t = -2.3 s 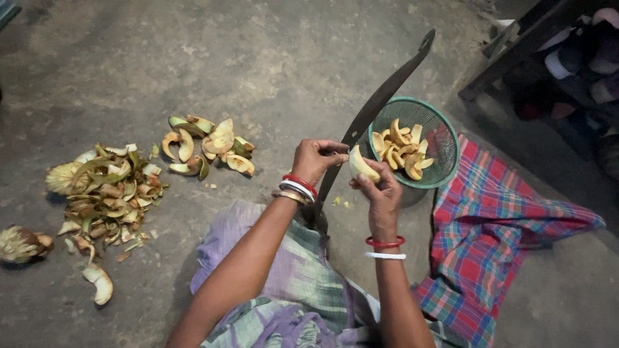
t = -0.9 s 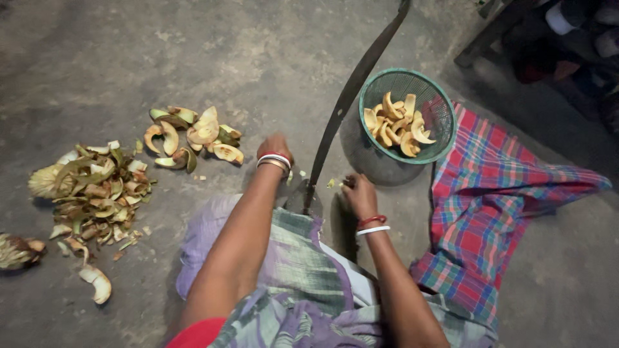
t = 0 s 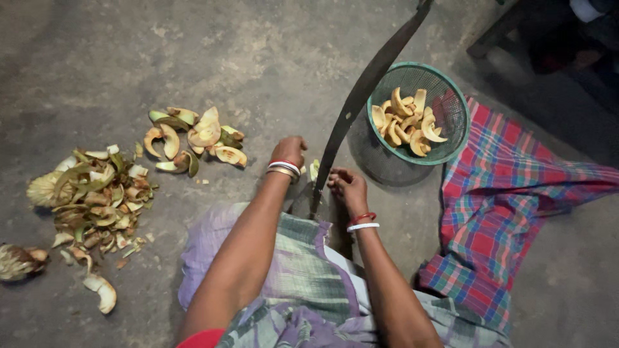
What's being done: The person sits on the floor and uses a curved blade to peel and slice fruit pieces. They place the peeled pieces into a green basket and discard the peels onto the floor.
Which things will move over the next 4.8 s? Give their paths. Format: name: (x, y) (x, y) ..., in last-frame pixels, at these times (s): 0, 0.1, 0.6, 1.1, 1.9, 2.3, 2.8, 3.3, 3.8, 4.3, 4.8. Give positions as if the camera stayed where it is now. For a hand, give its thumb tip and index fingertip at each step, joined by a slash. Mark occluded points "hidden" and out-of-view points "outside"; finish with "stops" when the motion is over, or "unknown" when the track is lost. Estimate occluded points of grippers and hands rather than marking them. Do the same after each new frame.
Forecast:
bunch of small peel scraps: (314, 170) (314, 170) (303, 168) (309, 176) (313, 178) (313, 178) (305, 174) (301, 171) (275, 180) (246, 190) (214, 202)
left hand: (300, 154)/(303, 148) (291, 155)/(292, 150) (288, 158)/(287, 154) (300, 168)/(299, 148) (309, 172)/(311, 160) (308, 175)/(309, 170) (284, 159)/(287, 158) (297, 164)/(300, 159) (304, 172)/(308, 170) (271, 194)/(273, 188) (174, 243)/(167, 219)
right hand: (336, 178)/(333, 170) (334, 179)/(333, 173) (320, 166)/(311, 161) (334, 179)/(330, 173) (359, 185)/(356, 178) (359, 184)/(355, 177) (330, 175)/(323, 172) (340, 180)/(335, 171) stops

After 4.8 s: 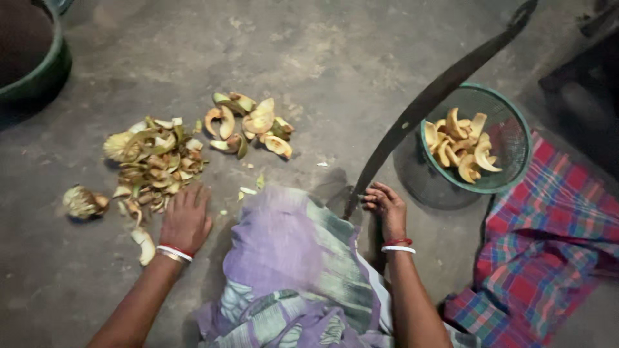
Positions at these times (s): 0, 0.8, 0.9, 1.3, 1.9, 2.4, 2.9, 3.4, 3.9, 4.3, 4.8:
bunch of unpeeled fruit wedges: (248, 125) (248, 125) (248, 125) (248, 125) (251, 119) (289, 122) (290, 123) (295, 119) stops
bunch of small peel scraps: (251, 188) (251, 188) (250, 190) (187, 202) (187, 202) (187, 202) (187, 202) (187, 202) (187, 202) (187, 193) (196, 189)
left hand: (210, 218)/(208, 195) (315, 188)/(318, 162) (295, 180)/(292, 169) (217, 191)/(205, 176) (239, 136)/(222, 94) (290, 132)/(277, 95) (287, 156)/(280, 130) (271, 154)/(258, 124) (257, 224)/(249, 193) (249, 172)/(251, 162) (314, 144)/(315, 138)

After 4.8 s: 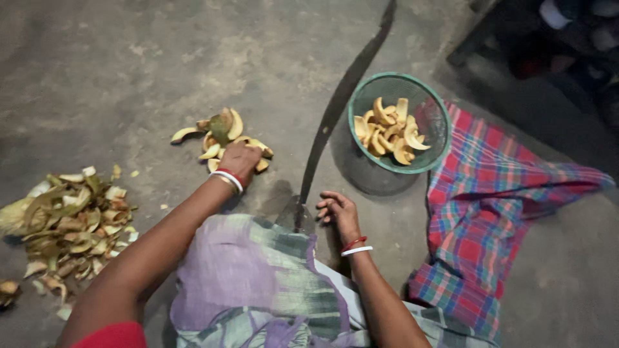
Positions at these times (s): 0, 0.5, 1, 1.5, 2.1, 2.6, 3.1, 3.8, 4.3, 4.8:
green-skinned fruit wedge: (259, 163) (328, 162) (330, 158) (330, 140) (329, 138) (327, 143) (323, 157) (321, 157) (323, 151) (316, 151)
left hand: (255, 159)/(255, 154) (315, 163)/(320, 164) (328, 171)/(331, 143) (328, 152)/(332, 124) (321, 148)/(335, 130) (323, 151)/(330, 135) (320, 164)/(324, 147) (316, 148)/(323, 142) (323, 146)/(324, 126) (318, 145)/(320, 126)
right hand: (330, 200)/(323, 195) (357, 174)/(352, 156) (348, 137)/(339, 142) (348, 119)/(341, 127) (348, 117)/(344, 127) (345, 123)/(341, 130) (338, 135)/(335, 146) (342, 132)/(337, 145) (312, 144)/(350, 129) (287, 147)/(340, 127)

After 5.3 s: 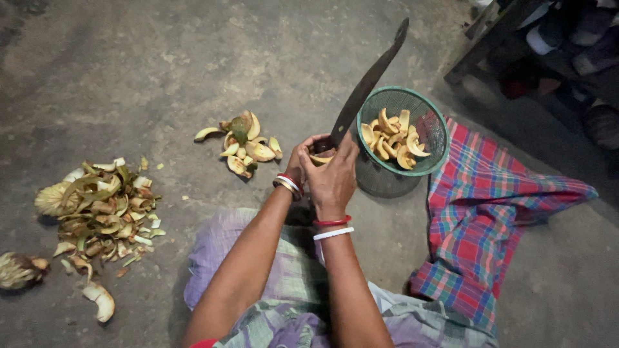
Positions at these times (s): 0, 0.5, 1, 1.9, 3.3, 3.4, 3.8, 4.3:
green-skinned fruit wedge: (322, 158) (323, 157) (333, 158) (372, 167) (357, 151) stops
left hand: (314, 139)/(328, 135) (331, 152)/(330, 135) (331, 153)/(332, 133) (319, 148)/(324, 139) (336, 138)/(340, 135) (336, 138)/(339, 135) (337, 139)/(338, 136) (336, 143)/(336, 139)
right hand: (301, 152)/(344, 131) (308, 153)/(335, 133) (322, 157)/(334, 134) (383, 158)/(360, 143) (362, 169)/(359, 151) (365, 165)/(360, 149) (373, 162)/(363, 149) (366, 167)/(359, 156)

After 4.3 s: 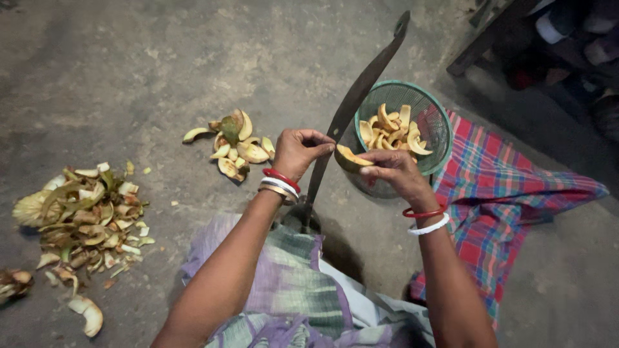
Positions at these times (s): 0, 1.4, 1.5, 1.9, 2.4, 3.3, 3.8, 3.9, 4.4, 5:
green-skinned fruit wedge: (352, 158) (343, 157) (342, 155) (339, 156) (342, 154) (345, 147) (346, 156) (347, 157) (351, 157) (350, 162)
right hand: (363, 173)/(356, 161) (347, 174)/(346, 162) (344, 173)/(343, 162) (334, 173)/(338, 163) (337, 168)/(339, 160) (339, 159)/(339, 156) (363, 170)/(351, 159) (363, 172)/(352, 160) (367, 170)/(354, 162) (366, 175)/(352, 164)

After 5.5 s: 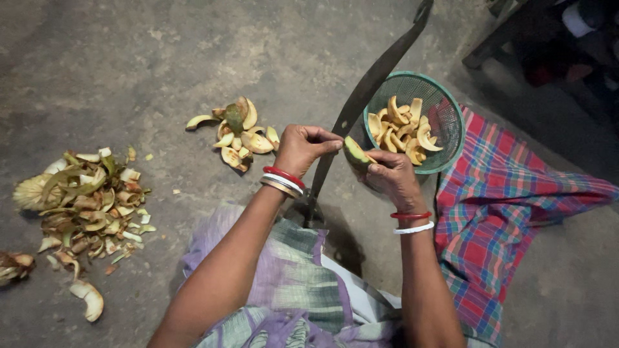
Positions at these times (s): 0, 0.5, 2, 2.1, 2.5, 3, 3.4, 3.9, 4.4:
green-skinned fruit wedge: (356, 153) (353, 152) (348, 148) (348, 146) (348, 141) (351, 136) (354, 141) (346, 142) (347, 140)
left hand: (339, 143)/(339, 139) (337, 144)/(338, 139) (334, 147)/(336, 135) (334, 146)/(336, 133) (335, 144)/(336, 130) (337, 145)/(337, 133) (327, 135)/(329, 127) (334, 145)/(334, 133) (332, 142)/(334, 132)
right hand: (370, 168)/(361, 156) (366, 169)/(360, 157) (349, 165)/(348, 156) (347, 162)/(347, 154) (341, 155)/(345, 147) (339, 149)/(346, 151) (369, 159)/(356, 150) (351, 161)/(345, 147) (343, 159)/(343, 149)

